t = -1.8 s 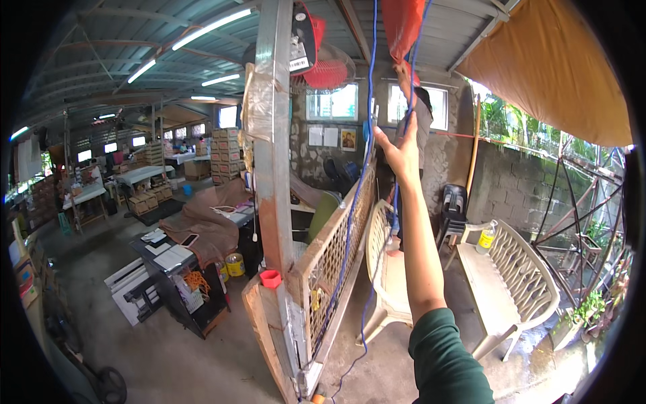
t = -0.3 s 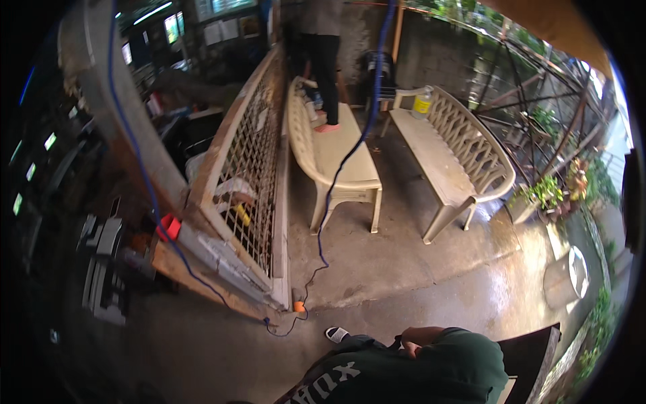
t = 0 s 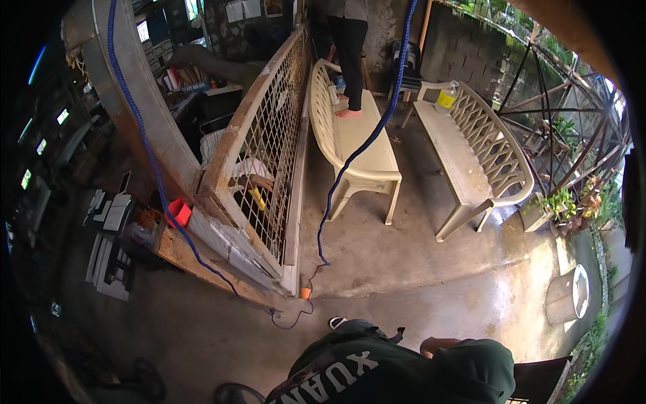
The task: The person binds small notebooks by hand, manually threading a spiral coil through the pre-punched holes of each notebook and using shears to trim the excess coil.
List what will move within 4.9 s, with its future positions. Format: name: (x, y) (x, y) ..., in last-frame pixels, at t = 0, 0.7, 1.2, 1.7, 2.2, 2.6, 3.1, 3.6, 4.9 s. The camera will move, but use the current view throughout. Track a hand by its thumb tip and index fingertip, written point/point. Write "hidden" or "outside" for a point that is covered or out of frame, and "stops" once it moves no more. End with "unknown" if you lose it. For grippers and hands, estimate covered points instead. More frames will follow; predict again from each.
blue rope: (369, 139) (369, 139) (369, 139) (396, 137) (320, 239) (231, 225) (305, 215) (284, 121) (277, 143)
metal gate with wire mesh: (540, 384) (540, 384) outside outside outside stops
left hand: (273, 371)/(258, 362) (233, 329)/(234, 294) (193, 262)/(145, 204) (414, 139)/(410, 142) (328, 242)/(327, 241) (216, 208)/(225, 207) (181, 181)/(187, 176) (264, 141)/(266, 135) (263, 144)/(266, 145)
right hand: (414, 345)/(420, 335) (494, 336)/(519, 323) unknown

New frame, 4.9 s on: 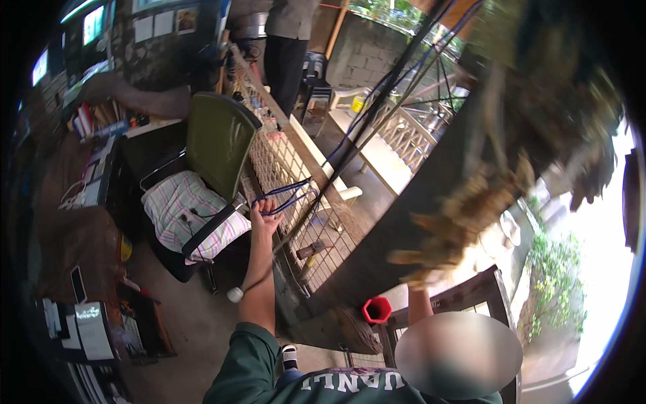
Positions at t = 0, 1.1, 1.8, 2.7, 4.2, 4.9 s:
blue rope: (283, 197) (404, 281) (404, 281) hidden hidden hidden
metal gate with wire mesh: (454, 308) (473, 381) (465, 403) outside stops
left hand: (256, 199)/(263, 200) (388, 369)/(392, 359) (373, 342)/(368, 338) (375, 346)/(381, 342) unknown
right hand: (400, 258)/(393, 246) (492, 348)/(511, 339) (478, 381)/(498, 372) outside outside unknown

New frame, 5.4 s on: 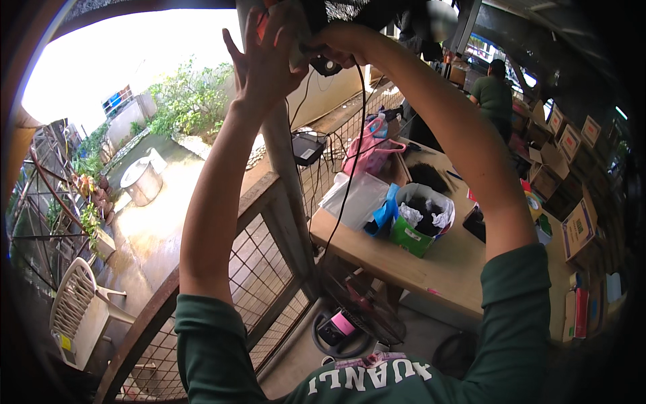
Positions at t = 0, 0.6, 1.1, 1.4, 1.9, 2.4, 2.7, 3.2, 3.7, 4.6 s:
black power cord with plug: (362, 101) (364, 131) (559, 229) (500, 289) (393, 246) (417, 286) (350, 363) (373, 351) stops
left hand: (302, 63)/(291, 20) (306, 65)/(294, 10) (311, 165)/(295, 140) (364, 294)/(381, 269) (394, 301)/(399, 295) (299, 250)/(301, 247) (275, 310)/(278, 307) (335, 335)/(331, 308) (349, 340)/(337, 324) outside
right hand: (297, 42)/(320, 53) (327, 35)/(329, 42) (569, 232)/(554, 217) (544, 270)/(539, 262) (482, 193)/(470, 186) (466, 286)/(460, 278) (414, 360)/(408, 357) (429, 394)/(431, 391) outside outside

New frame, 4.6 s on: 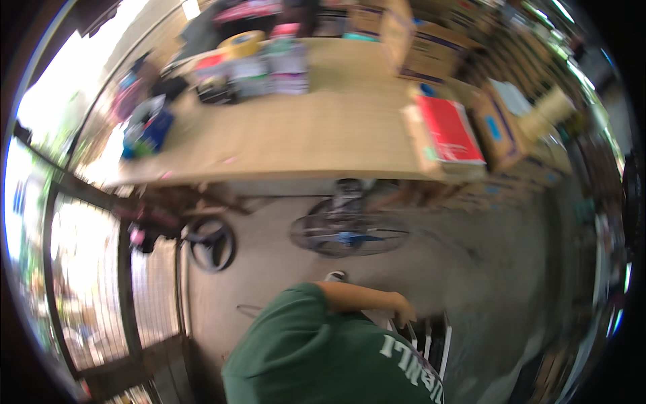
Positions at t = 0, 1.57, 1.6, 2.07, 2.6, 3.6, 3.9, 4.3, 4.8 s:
left hand: (399, 327)/(414, 323) (532, 224)/(523, 222) (533, 223)/(524, 222) (550, 205)/(543, 205) (550, 170)/(546, 172) (527, 106)/(520, 105) (520, 94)/(512, 92) (509, 84)/(504, 85) (481, 53)/(473, 53)
right hand: (419, 352)/(416, 356) (540, 262)/(535, 266) (541, 261)/(536, 265) (565, 220)/(562, 224) (554, 158)/(550, 159) (520, 101)/(515, 99) (494, 95)/(492, 94) (479, 85)/(479, 84) (469, 59)/(467, 62)

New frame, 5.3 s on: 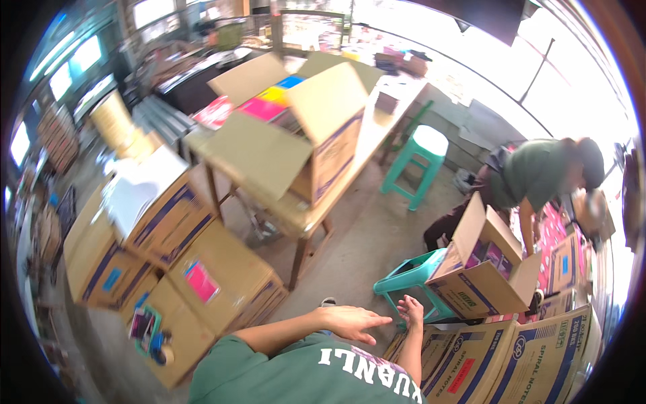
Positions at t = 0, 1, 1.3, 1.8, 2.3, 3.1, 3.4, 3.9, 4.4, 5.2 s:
small red notebook: hidden (384, 83) (384, 83) (384, 83) (384, 83) (376, 96) (382, 91) (390, 91) (394, 88) (399, 83)
curved dark gray rubber pad: hidden (393, 88) (393, 88) (393, 88) (393, 88) (376, 71) stops
left hand: (370, 345)/(389, 319) (378, 126)/(369, 115) (366, 127)/(360, 115) (379, 129)/(370, 123) (422, 92)/(421, 97) (377, 93)/(369, 88) (382, 86)/(377, 85) (387, 91)/(383, 91) (391, 87)/(386, 86) (397, 85)/(391, 83)
right hand: (407, 296)/(404, 296) (472, 153)/(465, 143) (451, 129)/(447, 123) (411, 96)/(408, 88) (412, 106)/(404, 97) (380, 76)/(376, 74) (390, 78)/(385, 74) (392, 81)/(390, 80) (393, 78)/(385, 76) (405, 82)/(404, 80)

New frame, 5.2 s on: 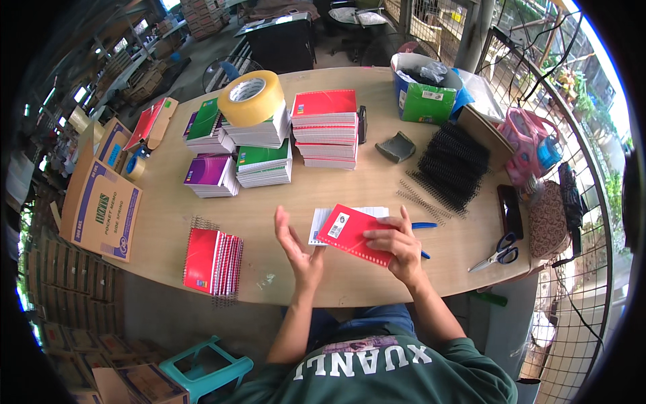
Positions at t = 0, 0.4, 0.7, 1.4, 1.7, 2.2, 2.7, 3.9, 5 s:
small red notebook: (353, 233) (348, 239) (352, 234) (351, 237) (347, 240) (348, 239) (347, 241) (348, 246) (356, 252)
curved dark gray rubber pad: (396, 147) (396, 147) (396, 147) (396, 147) (396, 147) (396, 147) (396, 147) (375, 224) (348, 231)
black spiral coil: (418, 204) (418, 204) (418, 204) (413, 204) (392, 229) (390, 233) (386, 238) (394, 244) (368, 253)
left hand: (328, 234)/(302, 217) (337, 244)/(321, 230) (336, 243)/(328, 231) (357, 234)/(350, 230) (357, 237)/(347, 234) (357, 236)/(347, 233) (357, 239)/(348, 235) (360, 247)/(331, 226) (330, 237)/(317, 223)
right hand: (379, 243)/(371, 241) (367, 242)/(371, 221) (360, 236)/(366, 221) (410, 200)/(410, 191) (389, 232)/(383, 227) (384, 239)/(383, 228) (374, 223)/(375, 203) (382, 218)/(373, 228) (356, 235)/(360, 231)

